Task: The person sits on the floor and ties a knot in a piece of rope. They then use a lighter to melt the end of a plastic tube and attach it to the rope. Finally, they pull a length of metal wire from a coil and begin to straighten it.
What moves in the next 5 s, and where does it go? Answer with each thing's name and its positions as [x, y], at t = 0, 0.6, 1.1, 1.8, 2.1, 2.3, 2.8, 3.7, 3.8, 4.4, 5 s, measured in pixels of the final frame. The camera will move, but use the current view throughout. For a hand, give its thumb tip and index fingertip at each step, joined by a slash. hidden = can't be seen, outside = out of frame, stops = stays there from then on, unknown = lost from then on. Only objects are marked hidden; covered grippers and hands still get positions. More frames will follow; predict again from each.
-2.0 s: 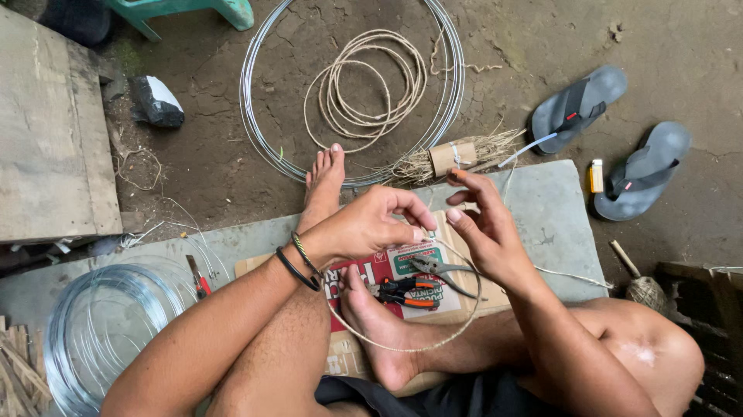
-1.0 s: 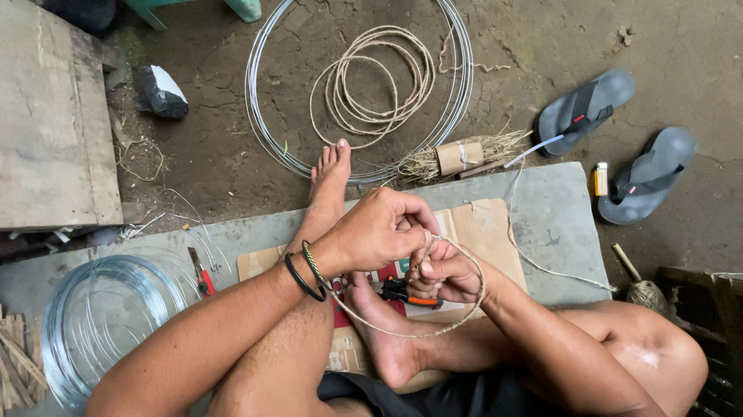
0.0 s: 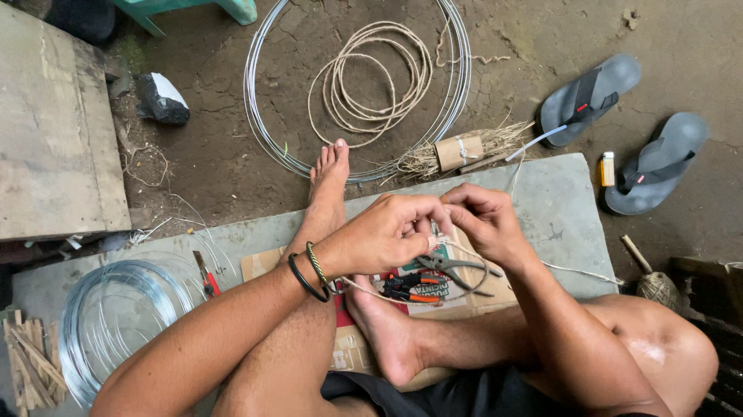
twine-wrapped rope ring: [449, 243] [436, 206] [434, 218] [445, 264] [441, 257] [433, 241] [424, 235] [445, 270] [446, 270] [447, 254] [438, 223]
left hand: [427, 241]/[444, 232] [409, 206]/[417, 202] [411, 223]/[409, 223] [428, 264]/[425, 256] [415, 257]/[422, 255] [422, 247]/[424, 239] [419, 231]/[422, 229] [426, 271]/[425, 266] [426, 271]/[423, 266] [421, 262]/[422, 258] [414, 225]/[421, 222]
right hand: [446, 207]/[442, 207] [438, 253]/[439, 245] [416, 261]/[402, 242] [441, 254]/[432, 260] [439, 228]/[440, 236] [451, 237]/[456, 239] [427, 242]/[431, 240] [437, 265]/[426, 272] [437, 260]/[425, 267] [444, 229]/[443, 233] [441, 264]/[443, 255]

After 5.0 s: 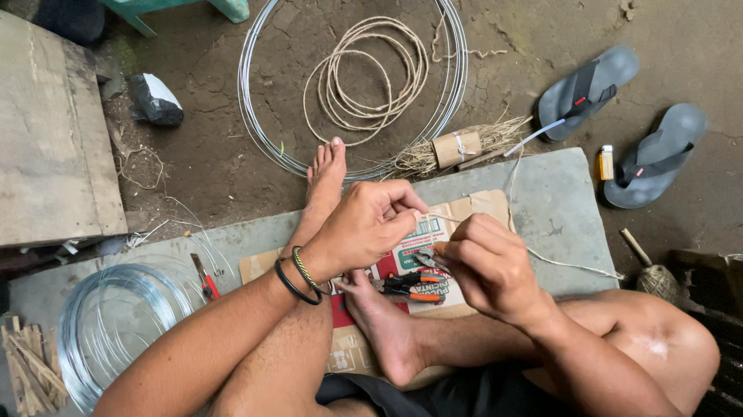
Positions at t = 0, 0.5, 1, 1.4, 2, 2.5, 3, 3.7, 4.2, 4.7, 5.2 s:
twine-wrapped rope ring: [438, 215] [436, 220] [453, 262] [452, 268] [446, 196] [440, 223] [444, 221] [443, 260] [443, 258] [447, 229] [436, 224]
left hand: [414, 218]/[420, 215] [417, 223]/[414, 223] [431, 263]/[434, 258] [433, 261]/[439, 260] [429, 240]/[429, 223] [422, 226]/[434, 218] [425, 223]/[426, 216] [429, 257]/[429, 250] [429, 255]/[437, 236] [427, 227]/[433, 222] [429, 224]/[421, 220]
right hand: [441, 256]/[443, 247] [410, 251]/[413, 247] [440, 249]/[421, 258] [438, 237]/[426, 239] [465, 223]/[468, 219] [434, 253]/[436, 242] [427, 236]/[424, 228] [437, 261]/[419, 270] [440, 236]/[438, 237] [452, 241]/[460, 238] [426, 246]/[429, 236]

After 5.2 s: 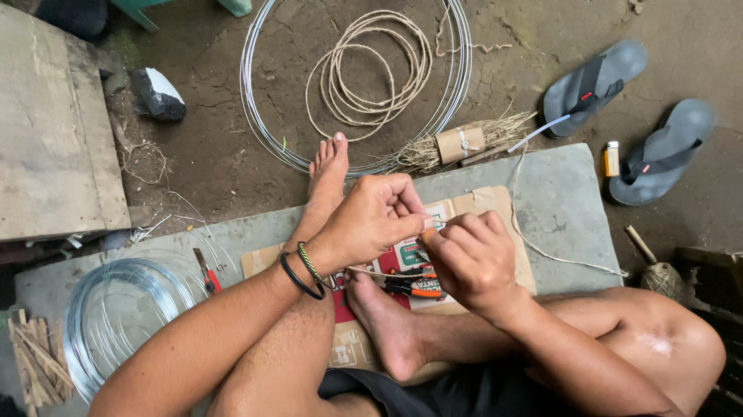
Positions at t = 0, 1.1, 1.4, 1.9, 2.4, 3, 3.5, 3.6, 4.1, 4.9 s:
twine-wrapped rope ring: [437, 220] [440, 244] [435, 229] [443, 229] [450, 264] [447, 261] [441, 232] [440, 226] [439, 220] [438, 228]
left hand: [429, 219]/[421, 215] [425, 251]/[425, 237] [424, 227]/[432, 222] [414, 224]/[428, 220] [430, 254]/[433, 252] [428, 257]/[435, 253] [438, 233]/[434, 230] [430, 226]/[426, 226] [432, 220]/[431, 222] [424, 230]/[430, 222]
right hand: [426, 242]/[429, 232] [441, 229]/[445, 234] [439, 230]/[448, 228] [474, 209]/[464, 206] [438, 259]/[413, 273] [437, 250]/[416, 248] [447, 235]/[449, 227] [443, 232]/[446, 228] [431, 236]/[440, 233] [451, 236]/[446, 221]

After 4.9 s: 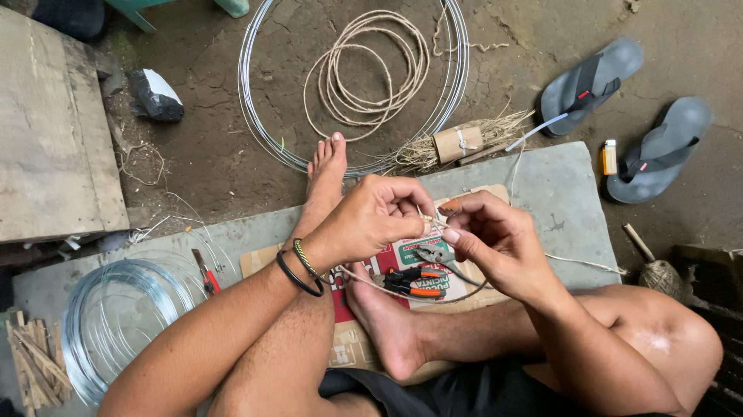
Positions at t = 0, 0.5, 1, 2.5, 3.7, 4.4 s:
twine-wrapped rope ring: [439, 225] [434, 234] [440, 241] [445, 231] [441, 224] [415, 198]
left hand: [425, 226]/[431, 218] [434, 243]/[434, 237] [437, 239]/[433, 236] [442, 227]/[443, 198] [430, 223]/[443, 188] [385, 204]/[395, 178]
right hand: [452, 232]/[446, 217] [445, 239]/[452, 234] [452, 229]/[452, 238] [457, 228]/[455, 229] [455, 232]/[454, 224] [637, 131]/[652, 122]

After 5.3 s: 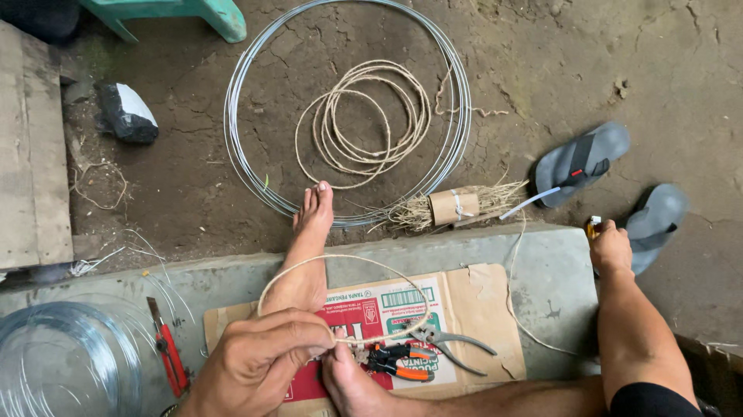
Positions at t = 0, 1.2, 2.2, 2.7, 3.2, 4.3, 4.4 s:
twine-wrapped rope ring: [354, 341] [402, 331] [452, 254] [402, 236] [469, 269] [473, 276] [474, 285]
yellow lighter: [593, 228] hidden outside [570, 366] [622, 382] [620, 362] [601, 354]
translucent plastic tube (glue stick): [529, 202] [510, 222] [480, 260] [469, 281] [500, 260] [494, 262] [484, 272]
left hand: [311, 348]/[327, 338] [372, 338]/[378, 331] [435, 280]/[458, 274] [447, 288]/[462, 282] [448, 284]/[458, 278] [445, 284]/[454, 274] [452, 290]/[462, 282]
right hand: [591, 229]/[599, 221] [521, 212]/[522, 214] [492, 285]/[495, 266] [476, 302]/[477, 282] [500, 285]/[504, 269] [496, 289]/[497, 274] [490, 297]/[490, 280]

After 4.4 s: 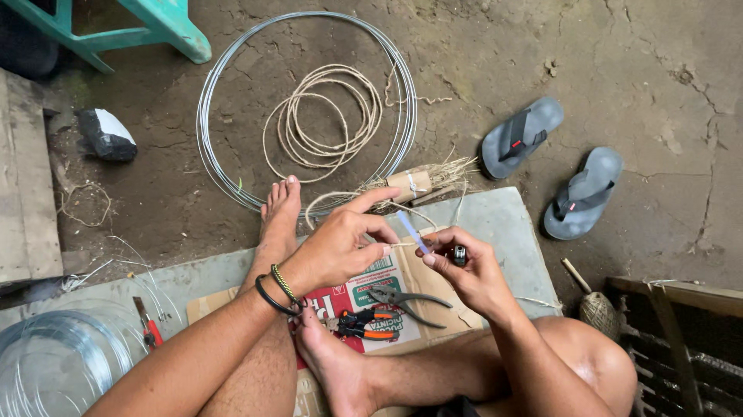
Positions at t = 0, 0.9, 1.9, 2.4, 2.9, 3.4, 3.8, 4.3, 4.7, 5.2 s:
twine-wrapped rope ring: [402, 243] [380, 217] [369, 221] stops
yellow lighter: [457, 255] [480, 234] [459, 235] [452, 237] [448, 237] stops
translucent plastic tube (glue stick): [412, 233] [413, 208] [397, 210] [397, 211] stops
left hand: [383, 249]/[391, 242] [363, 224]/[369, 216] [348, 227]/[350, 219] [349, 227]/[351, 220] stops
right hand: [425, 258]/[424, 244] [461, 232]/[485, 200] [466, 222]/[462, 213] [460, 225]/[455, 220] [459, 226]/[457, 226] [457, 222]/[457, 224] [458, 222]/[458, 224] [455, 220]/[455, 223] stops

